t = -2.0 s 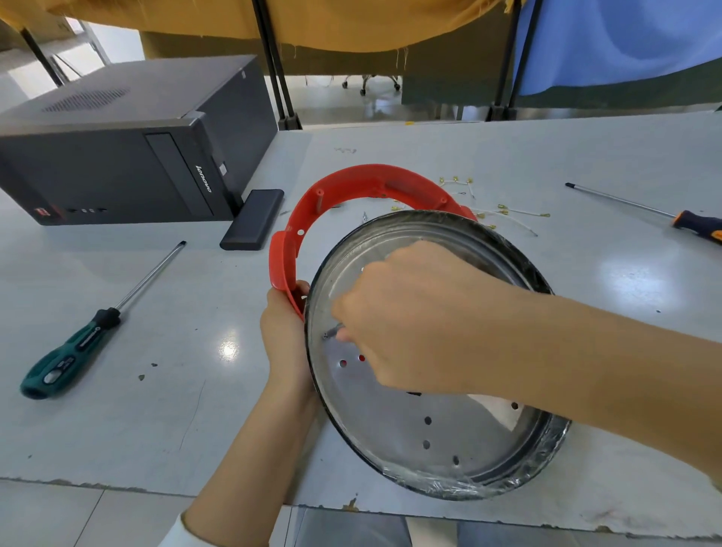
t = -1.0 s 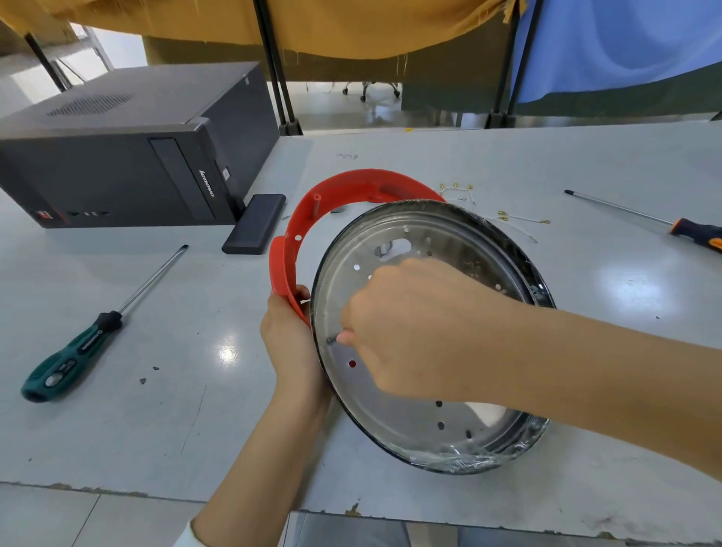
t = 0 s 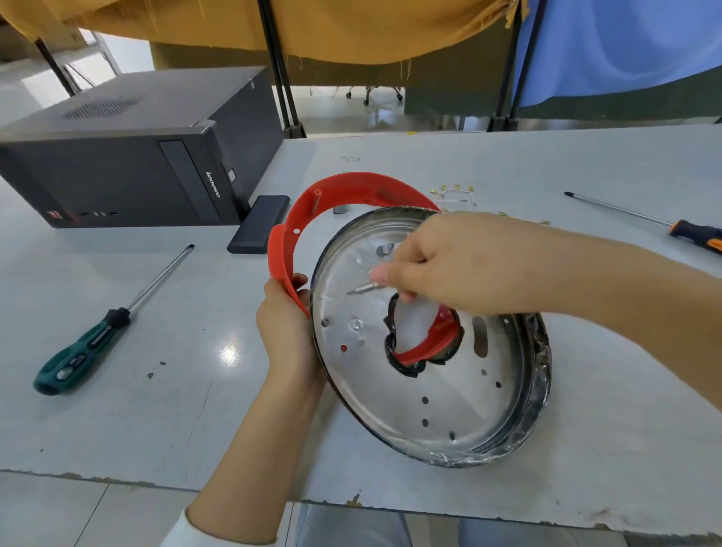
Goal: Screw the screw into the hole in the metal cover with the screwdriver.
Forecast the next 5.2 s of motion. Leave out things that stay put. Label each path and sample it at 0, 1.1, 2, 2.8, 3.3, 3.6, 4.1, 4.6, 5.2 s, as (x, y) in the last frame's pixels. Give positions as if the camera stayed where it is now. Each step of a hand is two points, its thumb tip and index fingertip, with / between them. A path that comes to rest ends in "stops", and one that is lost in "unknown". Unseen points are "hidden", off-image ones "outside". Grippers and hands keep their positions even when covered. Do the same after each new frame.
round metal cover: (430, 336) (461, 327) (475, 360) (478, 356) (490, 365) (466, 364) (503, 377) (499, 381) (452, 385)
red plastic ring base: (335, 193) (387, 258) (401, 296) (461, 476) (475, 488) (611, 452) (391, 358) (394, 360) (360, 410)
slim silver screwdriver: (375, 285) (388, 280) (411, 285) (426, 261) (475, 249) (418, 258) (465, 246) (500, 245) (386, 256)
small silver screw: (325, 323) (353, 353) (365, 384) (404, 427) (439, 452) (489, 479) (487, 486) (483, 486) (515, 480)
left hand: (288, 284)/(307, 294) (357, 307)/(375, 311) (350, 266)/(352, 285) (367, 290)/(376, 295) (403, 262)/(423, 290) (354, 292)/(373, 310) (388, 274)/(416, 293) (405, 271)/(431, 298) (343, 283)/(371, 304)
right hand: (365, 261)/(417, 293) (435, 278)/(394, 261) (443, 299)/(431, 286) (457, 318)/(450, 272) (481, 331)/(498, 259) (450, 331)/(440, 269) (479, 335)/(487, 262) (483, 315)/(513, 267) (395, 328)/(407, 277)

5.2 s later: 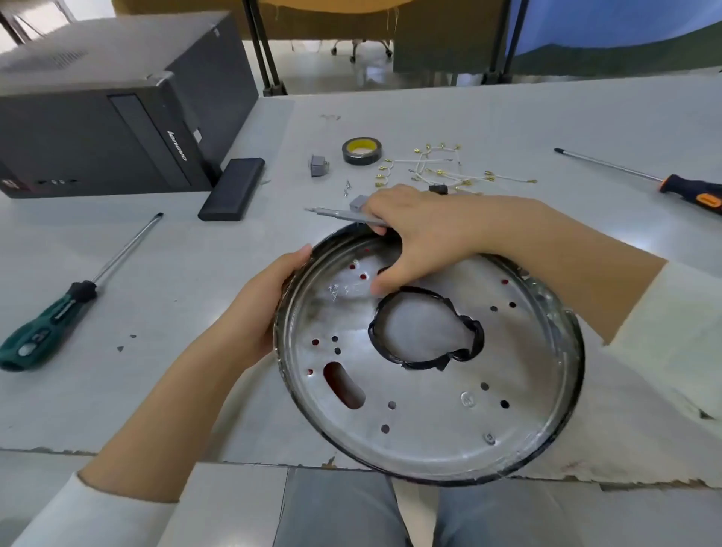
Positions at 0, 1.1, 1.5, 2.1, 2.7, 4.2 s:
round metal cover: (429, 347) (476, 367) (461, 358) stops
red plastic ring base: (335, 376) (362, 472) (344, 357) (350, 354) (348, 355) (449, 278)
slim silver screwdriver: (360, 217) (397, 236) (384, 231) (392, 237) (388, 241) (398, 207)
small silver screw: (489, 438) (498, 482) (481, 470) (483, 475) (485, 476) (478, 477)
left hand: (315, 247)/(345, 268) (355, 247)/(381, 269) (329, 244)/(344, 258) (349, 245)/(365, 279) (346, 252)/(369, 271) (330, 191)/(334, 182)
right hand: (371, 292)/(383, 238) (420, 315)/(423, 251) (404, 317)/(411, 244) (413, 321)/(418, 248) (411, 325)/(415, 248) (409, 266)/(412, 222)

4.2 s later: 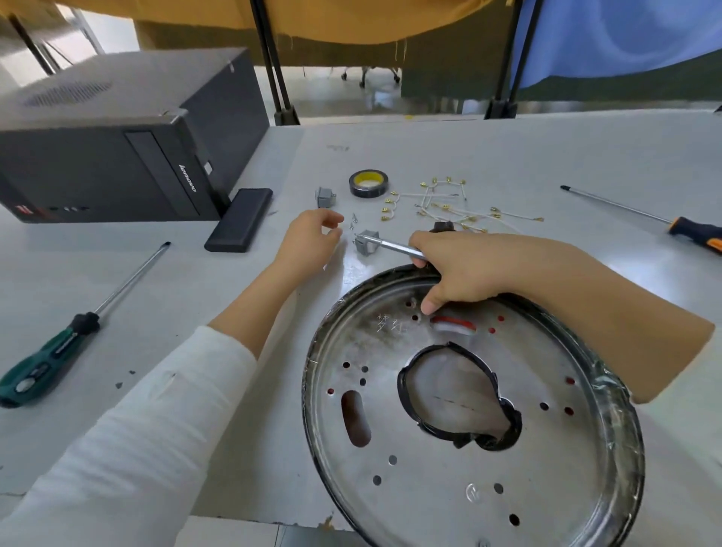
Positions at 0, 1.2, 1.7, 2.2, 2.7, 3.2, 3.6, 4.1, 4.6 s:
round metal cover: (472, 409) (471, 433) stops
red plastic ring base: (453, 323) (352, 538) stops
slim silver screwdriver: (403, 249) (391, 253) (381, 278) (382, 275) (381, 276) (380, 274) (378, 279) (397, 294) (387, 317)
small silver screw: (483, 544) outside stops
small silver screw: (352, 226) hidden (328, 277) (332, 277) (328, 278) (330, 283) (315, 285) (332, 305) (344, 364)
left hand: (336, 225)/(340, 216) (328, 275)/(339, 267) (315, 278)/(320, 270) (318, 283)/(326, 277) (315, 281)/(325, 276) (313, 284)/(326, 278) (305, 271)/(313, 241) (327, 302)/(364, 308) (327, 307)/(367, 316)
right hand: (414, 309)/(417, 264) (394, 251)/(410, 263) (392, 278)/(390, 282) (392, 275)/(391, 278) (383, 273)/(382, 282) (371, 267)/(372, 281) (379, 281)/(372, 280) (394, 297)/(390, 294) (375, 315)/(380, 322)

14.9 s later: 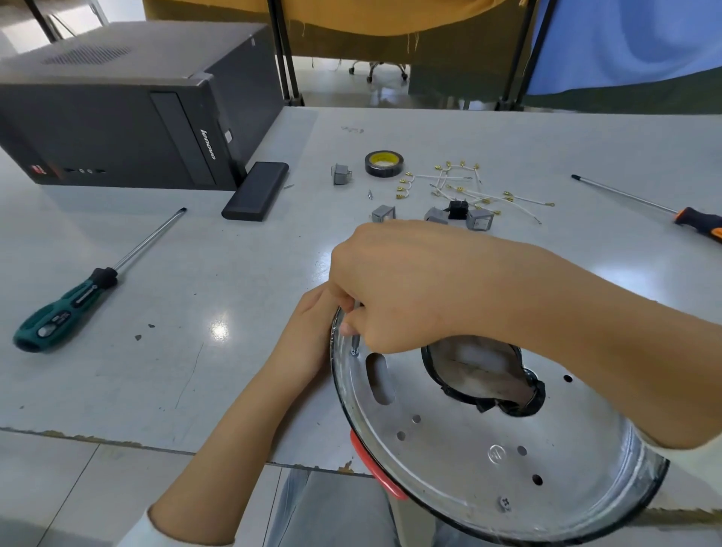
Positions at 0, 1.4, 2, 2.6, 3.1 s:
round metal cover: (496, 389) (502, 388) (539, 348) (537, 346) (537, 352)
red plastic ring base: (375, 469) (388, 475) (499, 462) (498, 460) (566, 488)
slim silver screwdriver: (357, 335) (488, 212) (442, 255) (449, 239) (445, 239)
small silver screw: (503, 503) (522, 504) (651, 397) stops
small silver screw: (355, 353) (364, 357) (466, 423) (465, 418) (465, 424)
left hand: (341, 290)/(352, 311) (378, 278)/(407, 260) (402, 288)/(403, 294) (357, 197)/(360, 194) (377, 192)/(370, 191)
right hand: (335, 319)/(347, 308) (462, 327)/(457, 233) (460, 314)/(408, 230) (423, 299)/(414, 218) (420, 303)/(412, 225)

